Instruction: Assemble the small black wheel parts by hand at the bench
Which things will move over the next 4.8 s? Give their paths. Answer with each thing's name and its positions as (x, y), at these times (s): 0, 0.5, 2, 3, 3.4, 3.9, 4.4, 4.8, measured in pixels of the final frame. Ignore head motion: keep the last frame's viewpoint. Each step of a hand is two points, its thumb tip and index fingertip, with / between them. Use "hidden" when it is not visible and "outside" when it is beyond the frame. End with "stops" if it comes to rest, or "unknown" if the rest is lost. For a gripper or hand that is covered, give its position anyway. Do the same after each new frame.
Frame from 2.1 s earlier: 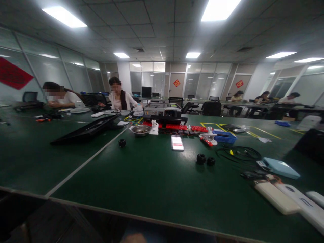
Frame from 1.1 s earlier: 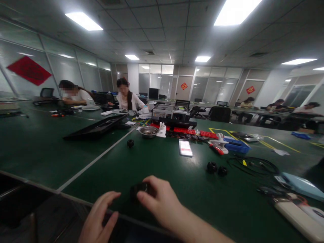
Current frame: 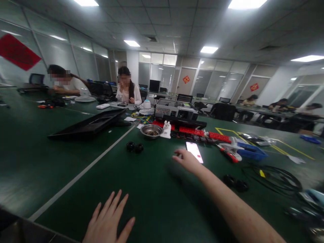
small black caster wheel: (229, 181) (230, 180) (208, 183) (211, 187) (210, 186) (210, 186) (205, 185) (205, 182)
left hand: (132, 219)/(128, 196) (133, 218)/(127, 197) (207, 175)/(208, 179) (217, 188)/(212, 180) (205, 172)/(207, 186) (217, 182)/(213, 185) (205, 173)/(208, 188) (219, 192)/(212, 181)
right hand: (174, 156)/(174, 153) (232, 184)/(230, 171) (215, 176)/(210, 188) (217, 176)/(210, 185) (216, 193)/(211, 181) (214, 179)/(209, 186) (217, 196)/(211, 182) (218, 176)/(209, 183)

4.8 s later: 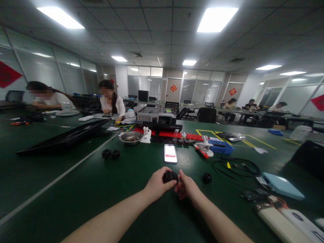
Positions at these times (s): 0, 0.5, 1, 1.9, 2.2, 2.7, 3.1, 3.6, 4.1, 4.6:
left hand: (175, 182)/(173, 174) (169, 169)/(172, 176) (175, 177)/(173, 171) (169, 168)/(174, 176) (172, 174)/(171, 172) (174, 174)/(174, 176) (171, 172)/(171, 172) (168, 167)/(174, 176) (175, 183)/(174, 174) (171, 170)/(173, 178)
right hand: (179, 169)/(174, 178) (173, 185)/(173, 170) (174, 176)/(174, 177) (174, 184)/(173, 172) (174, 180)/(176, 166) (175, 178)/(175, 172) (178, 173)/(174, 174) (174, 183)/(173, 173) (177, 173)/(174, 178) (175, 185)/(173, 171)

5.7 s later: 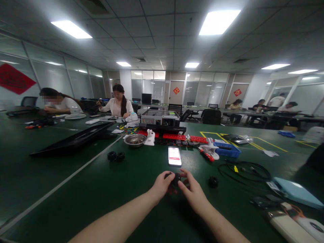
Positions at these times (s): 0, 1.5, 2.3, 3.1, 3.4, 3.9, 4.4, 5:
left hand: (175, 173)/(175, 176) (175, 173)/(178, 183) (174, 171)/(179, 181) (172, 169)/(177, 178) (172, 170)/(176, 179) (179, 182)/(178, 176) (176, 174)/(176, 179) (176, 174)/(175, 173)
right hand: (180, 182)/(180, 170) (179, 192)/(176, 175) (178, 189)/(177, 176) (178, 187)/(176, 175) (176, 188)/(176, 172) (181, 176)/(180, 188) (177, 191)/(178, 173) (179, 186)/(177, 179)

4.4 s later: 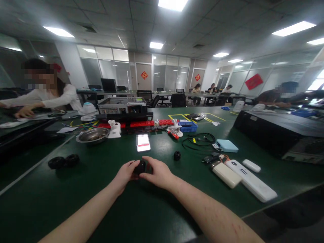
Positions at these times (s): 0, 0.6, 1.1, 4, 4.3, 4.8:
small black caster wheel: (140, 167) (139, 164) (136, 167) (145, 175) (141, 169) (136, 167)
left hand: (140, 160)/(142, 164) (139, 159)/(141, 159) (142, 165)/(140, 159) (144, 184)/(147, 174) (142, 176)/(143, 162) (136, 159)/(139, 159)
right hand: (142, 175)/(142, 158) (143, 170)/(142, 164) (145, 163)/(144, 164) (156, 162)/(151, 171) (144, 161)/(141, 166) (136, 173)/(135, 157)

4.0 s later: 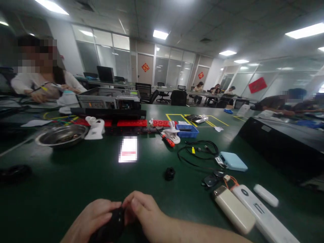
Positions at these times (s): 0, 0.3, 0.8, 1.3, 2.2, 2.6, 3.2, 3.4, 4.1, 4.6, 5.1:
small black caster wheel: (110, 225) (106, 211) (99, 204) (103, 199) (102, 201) (101, 200) (108, 197) (106, 197) (106, 198) (107, 195) (105, 198)
left hand: (109, 236)/(112, 225) (109, 219)/(113, 195) (101, 192)/(111, 185) (106, 201)/(111, 178) (100, 194)/(110, 180) (102, 196)/(109, 181) (98, 187)/(111, 177) (103, 186)/(113, 178) (103, 186)/(112, 177) (106, 192)/(112, 176) (104, 189)/(111, 177)
right hand: (133, 201)/(124, 210) (108, 205)/(107, 203) (97, 217)/(101, 188) (115, 193)/(117, 191) (103, 211)/(113, 196) (109, 201)/(118, 190) (104, 209)/(111, 190) (104, 213)/(111, 182) (107, 211)/(112, 190) (116, 193)/(121, 198) (107, 209)/(118, 193)

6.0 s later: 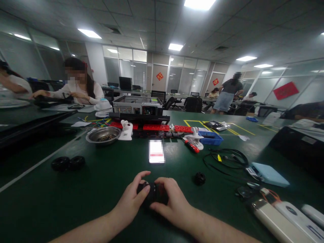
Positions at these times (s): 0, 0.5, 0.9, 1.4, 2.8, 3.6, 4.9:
small black caster wheel: (149, 192) (149, 191) (149, 190) (149, 185) (149, 187) (151, 191) (150, 187)
left hand: (149, 185)/(150, 175) (152, 191)/(152, 175) (149, 183)/(151, 175) (151, 187)/(149, 179) (151, 186)/(153, 184) (153, 193)/(154, 187) (154, 194)/(154, 178)
right hand: (154, 205)/(156, 185) (156, 191)/(160, 197) (155, 202)/(154, 185) (157, 194)/(156, 179) (157, 196)/(155, 178) (156, 201)/(158, 184) (162, 184)/(160, 182)

